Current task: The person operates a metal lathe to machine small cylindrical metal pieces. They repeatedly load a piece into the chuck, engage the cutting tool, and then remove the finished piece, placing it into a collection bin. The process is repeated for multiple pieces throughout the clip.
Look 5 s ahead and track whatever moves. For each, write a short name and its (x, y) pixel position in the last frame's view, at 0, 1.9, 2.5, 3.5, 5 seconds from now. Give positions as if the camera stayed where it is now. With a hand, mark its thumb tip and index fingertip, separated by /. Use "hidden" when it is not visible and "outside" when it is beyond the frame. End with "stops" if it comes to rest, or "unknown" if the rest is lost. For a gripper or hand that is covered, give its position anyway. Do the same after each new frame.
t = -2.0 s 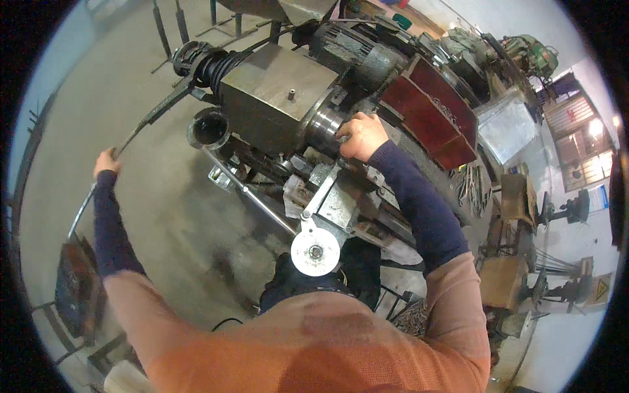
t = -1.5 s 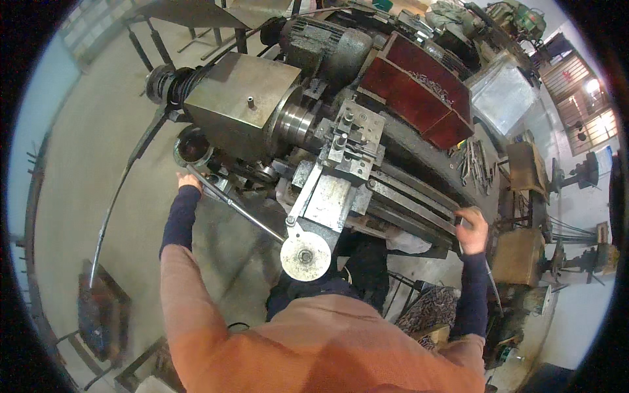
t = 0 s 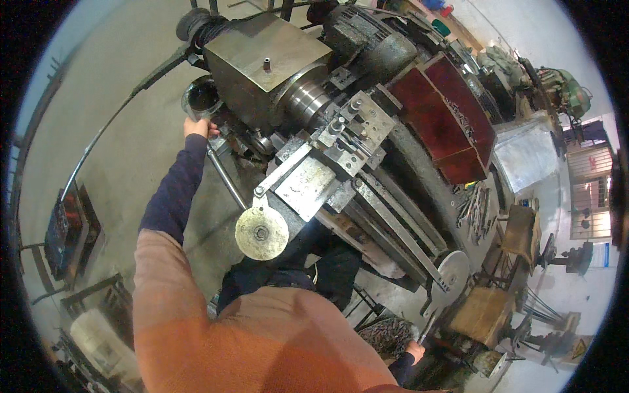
long curved steel collet lever: (120, 108) (139, 88) (145, 120) stops
steel cross-slide lever with bright disc: (229, 183) (215, 172) stops
steel feed lever with large grey disc: (429, 326) (449, 340) stops
small hollow metal cylinder: hidden hidden (315, 109) (334, 206) hidden
left hand: (207, 122)/(200, 119) (147, 110)/(144, 105) (130, 153)/(125, 165) (326, 199)/(325, 213) (267, 67)/(263, 58)
right hand: (416, 341)/(419, 348) (346, 144)/(349, 127) (321, 125)/(328, 117) (336, 241)/(334, 217) (426, 220)/(438, 195)

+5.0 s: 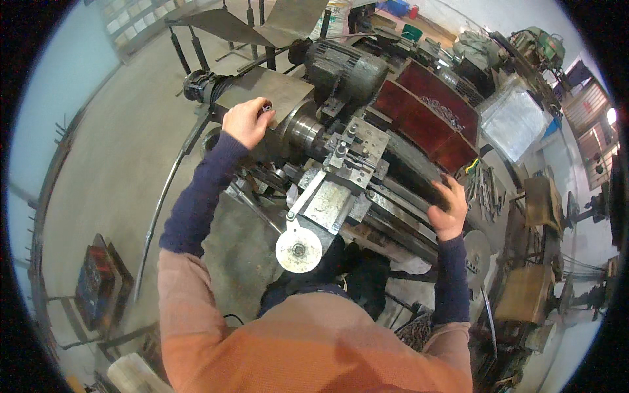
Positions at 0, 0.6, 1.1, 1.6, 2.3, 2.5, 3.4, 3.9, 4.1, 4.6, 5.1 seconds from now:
long curved steel collet lever: (173, 171) (173, 171) (173, 171) (173, 171) (173, 171) (173, 171) (173, 171) (173, 171) (176, 167) (172, 166) (146, 149)
small hollow metal cylinder: (266, 108) (347, 211) (348, 223) (355, 233) (355, 231) (350, 229) (349, 225) (333, 183) (328, 170) (318, 144) (328, 145)
left hand: (275, 114)/(269, 107) (346, 219)/(350, 212) (340, 226)/(348, 216) (350, 242)/(355, 230) (352, 240)/(355, 230) (347, 238)/(350, 228) (348, 232)/(351, 224) (224, 174)/(228, 163) (168, 193)/(164, 175) (160, 210)/(154, 204) (131, 173)/(128, 172)
right hand: (433, 207)/(436, 183) (373, 253)/(362, 227) (365, 256)/(351, 232) (386, 253)/(360, 242) (389, 255)/(357, 244) (382, 251)/(354, 240) (383, 253)/(356, 236) (354, 183)/(344, 164) (337, 153)/(336, 145) (327, 152)/(325, 144) (334, 153)/(333, 147)

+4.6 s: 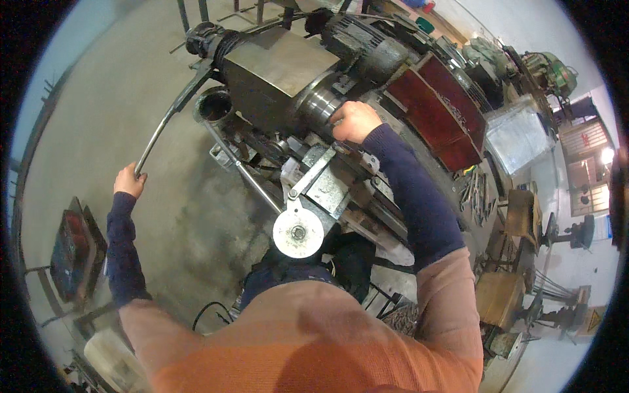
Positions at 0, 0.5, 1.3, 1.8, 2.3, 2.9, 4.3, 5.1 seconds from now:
long curved steel collet lever: (161, 128) (133, 105) (164, 108) stops
steel cross-slide lever with bright disc: (253, 182) (253, 182) (253, 182) (265, 177) (263, 185) (262, 183) (259, 184) (258, 176)
steel feed lever with large grey disc: (470, 314) (470, 314) (470, 314) (462, 306) (443, 313) (454, 308) (455, 306) (468, 315)
left hand: (142, 177)/(136, 170) (113, 133)/(110, 132) (212, 144)/(214, 141) (208, 131)/(210, 138) (214, 136)/(209, 135) (214, 134)/(208, 132) (214, 131)/(211, 130) (215, 152)/(207, 146)
right hand: (340, 132)/(337, 122) (347, 134)/(345, 127) (457, 245)/(459, 230) (455, 321)/(464, 318) (434, 327)/(436, 333) (447, 320)/(451, 323) (448, 321)/(449, 325) (424, 311)/(434, 309)

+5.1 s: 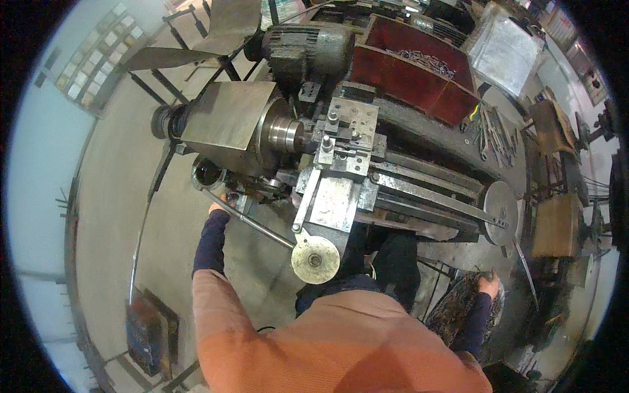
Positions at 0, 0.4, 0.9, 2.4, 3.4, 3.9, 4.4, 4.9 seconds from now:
small hollow metal cylinder: hidden hidden hidden (330, 220) (373, 229) (377, 233) stops
left hand: (229, 205)/(220, 203) (238, 205)/(229, 202) (193, 209)/(190, 203) (311, 219)/(310, 218) (365, 227)/(373, 237) (371, 230)/(379, 231) (371, 230)/(377, 238) (368, 229)/(376, 243)
right hand: (483, 276)/(493, 270) (487, 264)/(491, 254) (346, 168)/(336, 147) (349, 239)/(346, 230) (388, 256)/(374, 240) (391, 258)/(378, 239) (390, 259)/(378, 242) (392, 266)/(378, 242)

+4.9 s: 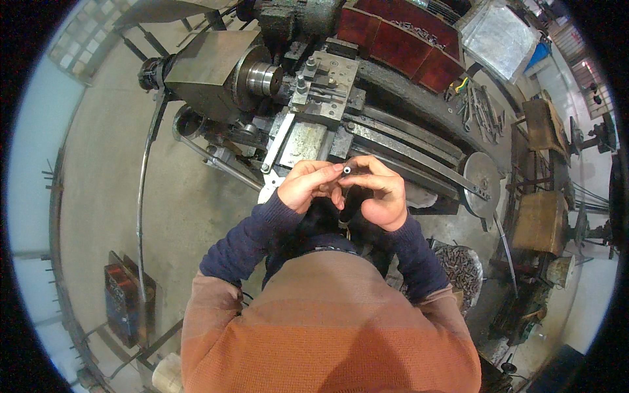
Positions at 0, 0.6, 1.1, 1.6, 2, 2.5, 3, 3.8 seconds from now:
small hollow metal cylinder: (347, 170) (350, 167) (350, 164) (349, 167) (349, 167) (356, 161) hidden hidden
left hand: (336, 166)/(345, 183) (339, 166)/(346, 186) (340, 165)/(349, 184) (337, 164)/(347, 181) (339, 163)/(349, 180) (338, 166)/(347, 182) (275, 157)/(284, 159) (235, 143)/(236, 131)
right hand: (358, 204)/(345, 181) (363, 203)/(350, 177) (365, 200)/(352, 174) (363, 198)/(351, 173) (359, 198)/(350, 174) (367, 198)/(356, 171) (435, 58)/(441, 34) (476, 280)/(484, 268)

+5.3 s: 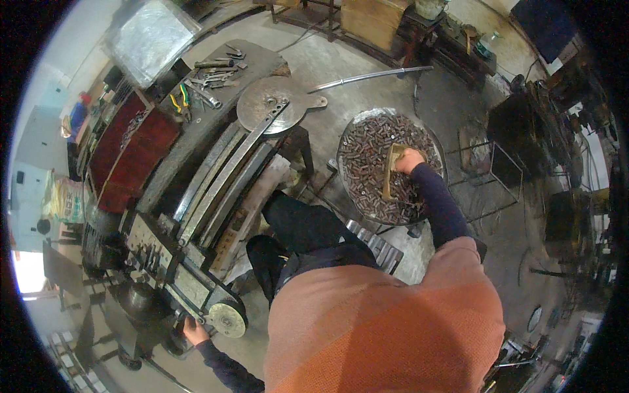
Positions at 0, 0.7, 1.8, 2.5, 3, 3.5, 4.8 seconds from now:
long curved steel collet lever: (167, 375) (167, 375) (167, 375) (167, 375) (167, 375) (189, 388) outside
small hollow metal cylinder: hidden (208, 251) (205, 269) (186, 292) (164, 284) (150, 278) hidden
left hand: (196, 319)/(190, 315) (210, 274)/(209, 264) (201, 275)/(218, 270) (188, 296)/(194, 295) outside outside (211, 345)/(207, 349)
right hand: (398, 165)/(401, 162) (237, 255)/(220, 251) (229, 279)/(211, 272) (208, 293)/(191, 297) (153, 277)/(150, 271) (156, 275)/(151, 273) (315, 92)/(305, 80)

